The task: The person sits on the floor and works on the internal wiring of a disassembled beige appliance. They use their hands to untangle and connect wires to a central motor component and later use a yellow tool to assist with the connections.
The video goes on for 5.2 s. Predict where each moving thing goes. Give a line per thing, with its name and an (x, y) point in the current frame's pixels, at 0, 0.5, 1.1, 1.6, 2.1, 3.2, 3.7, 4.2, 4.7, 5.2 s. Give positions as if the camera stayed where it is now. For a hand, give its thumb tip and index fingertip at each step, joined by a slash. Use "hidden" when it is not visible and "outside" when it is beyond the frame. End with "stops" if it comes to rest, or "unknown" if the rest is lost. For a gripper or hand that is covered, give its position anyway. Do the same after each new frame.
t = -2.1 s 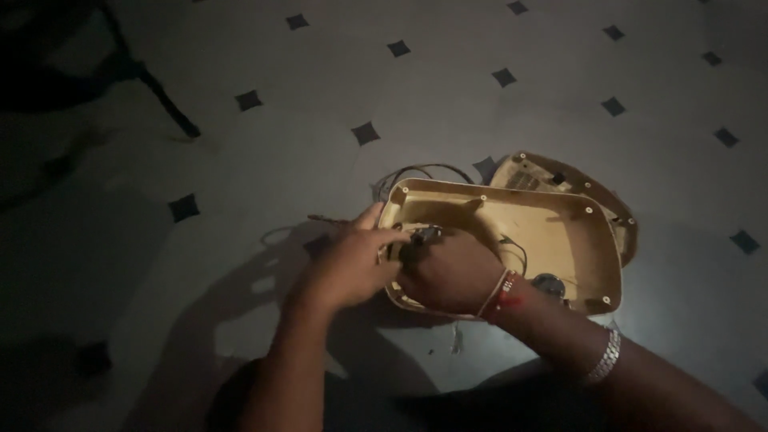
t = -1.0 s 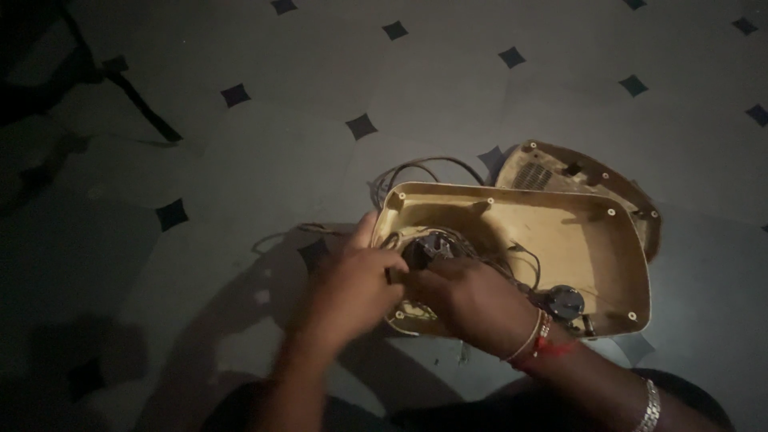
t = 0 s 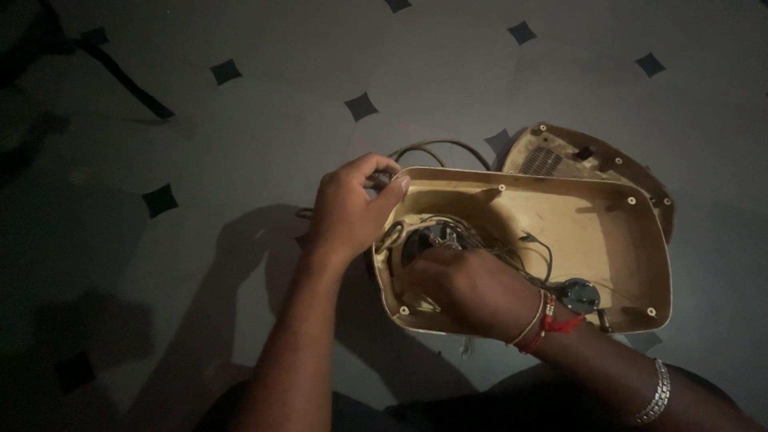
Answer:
beige appliance housing with motor: (522, 251) (521, 250) (523, 248) (522, 250) (507, 239) (406, 194) (414, 203) (419, 202) (452, 207) (480, 225)
yellow screwdriver: hidden hidden hidden hidden (650, 261) hidden hidden (497, 306) stops
bundle of thin motor wires: (514, 262) (512, 261) (513, 258) (514, 260) (515, 262) (408, 208) (416, 218) (424, 223) (466, 237) (490, 257)
left hand: (405, 181)/(397, 174) (404, 181)/(395, 170) (405, 181)/(396, 170) (406, 180)/(396, 170) (350, 220)/(337, 232) (296, 230)/(293, 229) (301, 234)/(302, 233) (300, 233)/(303, 231) (323, 227)/(323, 224) (343, 231)/(336, 225)
right hand: (412, 311)/(403, 286) (416, 300)/(408, 281) (412, 311)/(410, 274) (401, 295)/(438, 281) (657, 227)/(643, 233) (500, 273)/(491, 263) (468, 295)/(461, 285) (423, 342)/(425, 341) (580, 338)/(583, 349) (597, 254)/(604, 247)

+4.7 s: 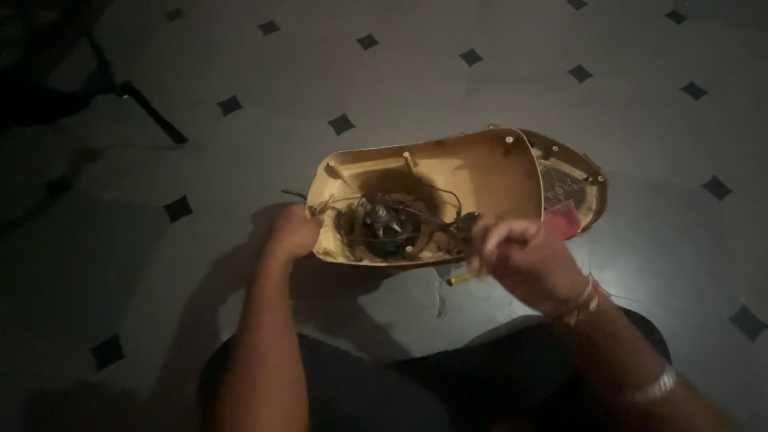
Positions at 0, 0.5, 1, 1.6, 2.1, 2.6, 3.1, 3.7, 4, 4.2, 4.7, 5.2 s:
beige appliance housing with motor: (422, 199) (444, 210) (456, 216) (441, 220) (438, 218) (436, 217) (437, 218) (435, 220) (436, 221) (441, 224) stops
bundle of thin motor wires: (437, 223) (454, 235) (459, 240) (446, 243) (460, 235) (454, 240) (439, 243) (424, 262) (415, 266) (398, 265) (425, 295) (430, 293)
left hand: (318, 218)/(320, 219) (334, 220)/(330, 219) (348, 217)/(341, 213) (357, 199)/(329, 205) (356, 194)/(341, 188) (360, 202)/(346, 196) (359, 200)/(348, 196) (360, 202)/(349, 199) (366, 197)/(351, 172) (379, 205)/(354, 170) (371, 230)/(360, 190) (374, 227)/(360, 186)
right hand: (483, 253)/(483, 259) (495, 197)/(499, 191) (465, 302)/(459, 301) (461, 240)/(467, 223) (461, 227)/(463, 214) (465, 247)/(465, 230) (451, 237)/(448, 219) (436, 272)/(429, 254) (424, 279)/(413, 258) (406, 293)/(393, 281) (399, 229)/(375, 221) (412, 230)/(401, 223)

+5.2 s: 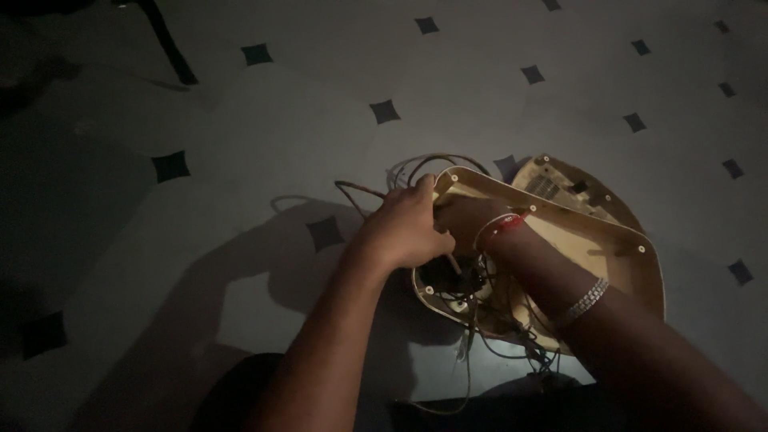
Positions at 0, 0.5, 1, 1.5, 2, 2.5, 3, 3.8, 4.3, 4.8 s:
left hand: (448, 243)/(430, 185) (447, 240)/(429, 183) (447, 241)/(429, 182) (444, 240)/(428, 184) (448, 231)/(427, 188) (446, 215)/(419, 166) (446, 215)/(427, 171) (426, 215)/(430, 180) (442, 217)/(430, 191) (425, 216)/(428, 187)
right hand: (458, 243)/(443, 230) (450, 235)/(436, 224) (447, 233)/(438, 226) (453, 239)/(438, 226) (442, 228)/(437, 225) (441, 228)/(436, 222) (442, 228)/(437, 217) (443, 230)/(437, 223) (472, 219)/(456, 205) (450, 222)/(435, 215)

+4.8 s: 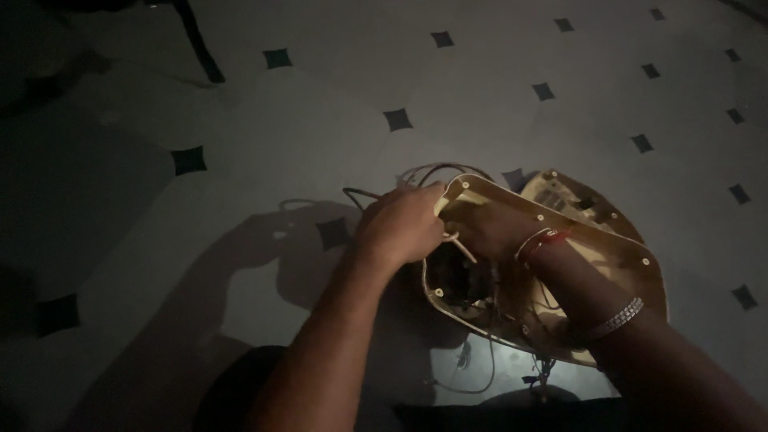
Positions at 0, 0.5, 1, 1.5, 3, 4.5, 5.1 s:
beige appliance housing with motor: (542, 272) (542, 270) (541, 271) (541, 270) (538, 280) (515, 258) (496, 239)
bundle of thin motor wires: (518, 341) (515, 339) (516, 339) (517, 338) (510, 349) (519, 329) (501, 314)
left hand: (434, 224)/(437, 196) (431, 226)/(435, 192) (431, 226)/(436, 193) (434, 224)/(437, 197) (440, 195)/(440, 180) (420, 206)/(422, 177) (398, 207)/(397, 180)
right hand: (456, 232)/(442, 224) (464, 241)/(452, 234) (458, 235)/(452, 231) (460, 234)/(451, 227) (498, 223)/(488, 214) (485, 273)/(481, 269) (481, 272)/(479, 263)

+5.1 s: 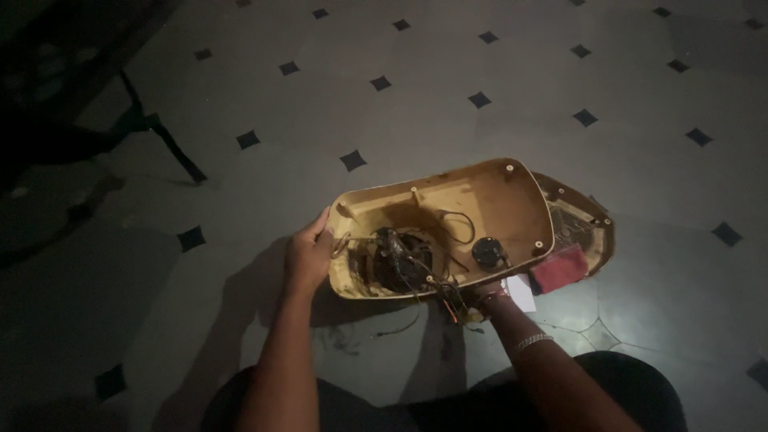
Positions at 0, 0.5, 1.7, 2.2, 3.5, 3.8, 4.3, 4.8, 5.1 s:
beige appliance housing with motor: (439, 232) (455, 236) (447, 237) (447, 237) (441, 242) (446, 243) stops
bundle of thin motor wires: (444, 293) (452, 293) (416, 257) (409, 277) (383, 300) (381, 301) (383, 301) (384, 299) (389, 299)
left hand: (328, 228)/(326, 207) (345, 222)/(344, 200) (404, 211)/(402, 208) (388, 303)/(388, 313) (376, 273)/(395, 283) (380, 270)/(395, 283) (382, 269)/(397, 282) (383, 270)/(394, 284) (387, 269)/(401, 280)
right hand: (454, 266)/(454, 257) (552, 228)/(548, 220) (456, 234)/(446, 228) (442, 250)/(429, 245) (444, 283)/(446, 277) (447, 284)/(449, 279) (454, 286)/(459, 286) (445, 283)/(451, 281) (453, 284)/(454, 281)

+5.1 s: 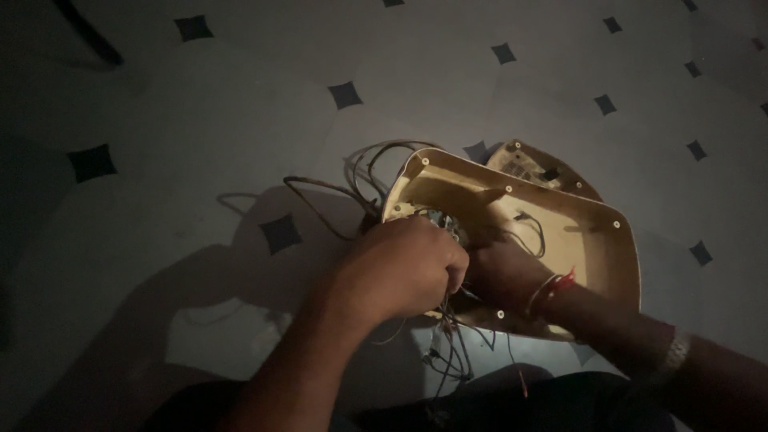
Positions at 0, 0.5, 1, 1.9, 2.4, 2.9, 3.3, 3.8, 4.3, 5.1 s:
bundle of thin motor wires: (448, 330) (447, 338) (437, 322) (455, 333) (457, 334) (459, 335) (465, 327) stops
left hand: (431, 277)/(448, 295) (423, 152)/(467, 168) (407, 175)/(391, 137) (381, 201)/(379, 161) (378, 199)/(379, 159) (383, 206)/(380, 164) (379, 196)/(376, 160) (382, 200)/(376, 160) stops
right hand: (465, 285)/(465, 281) (448, 232)/(447, 218) (478, 199)/(474, 187) (455, 223)/(459, 220) (448, 215)/(433, 205) (446, 215)/(445, 209) (447, 214)/(456, 213) (449, 216)/(455, 216) (454, 209)/(463, 212) (446, 212)/(451, 212)

